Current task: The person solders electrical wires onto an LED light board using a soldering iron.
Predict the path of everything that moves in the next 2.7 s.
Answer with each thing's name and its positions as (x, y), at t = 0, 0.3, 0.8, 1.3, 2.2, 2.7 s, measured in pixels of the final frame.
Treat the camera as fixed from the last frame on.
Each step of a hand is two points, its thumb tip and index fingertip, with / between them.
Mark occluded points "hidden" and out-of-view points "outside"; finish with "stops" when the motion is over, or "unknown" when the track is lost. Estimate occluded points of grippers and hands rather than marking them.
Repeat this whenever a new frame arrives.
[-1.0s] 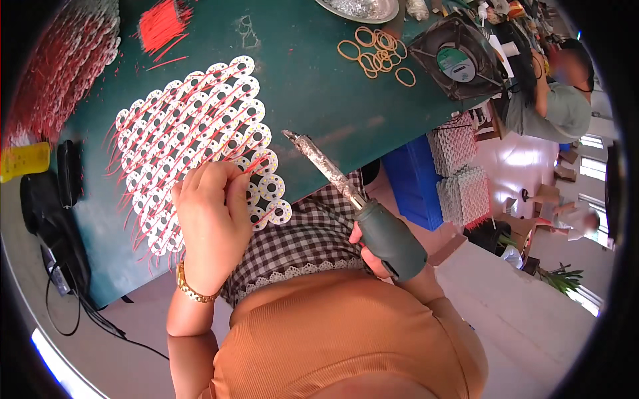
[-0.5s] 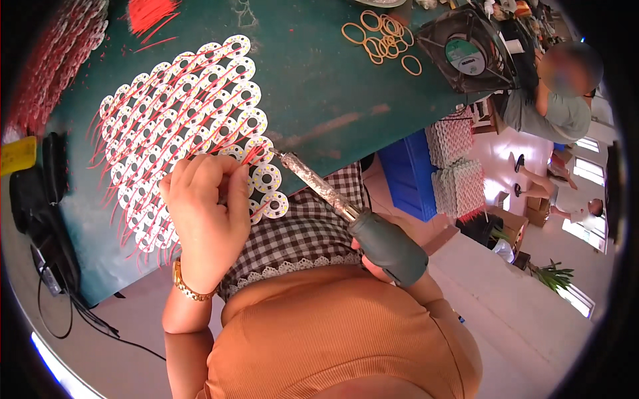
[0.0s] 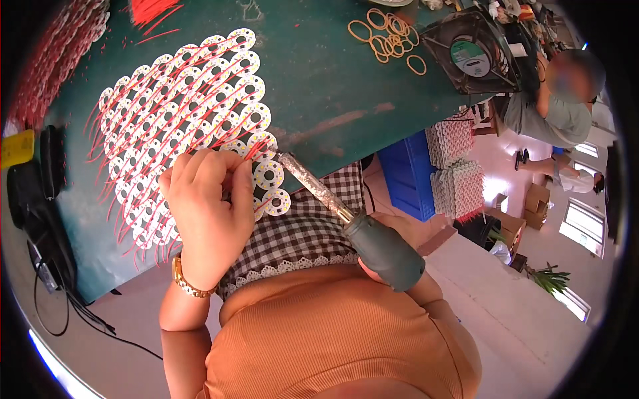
soldering iron with dark green handle: (353, 222) (371, 220) (368, 227) (360, 231) (378, 226) (367, 234)
small bunch of red wires: (249, 156) (251, 154) (250, 182) (251, 184) (236, 204) (246, 198)
left hand: (243, 164)/(238, 172) (243, 164)/(240, 171) (240, 193)/(235, 201) (241, 198)/(234, 206) (240, 195)/(233, 205) (251, 194)/(242, 205)
right hand: (350, 254)/(355, 228) (344, 237)/(356, 238) (348, 233)/(355, 250) (348, 255)/(354, 233) (354, 229)/(358, 245) (354, 246)/(353, 249)

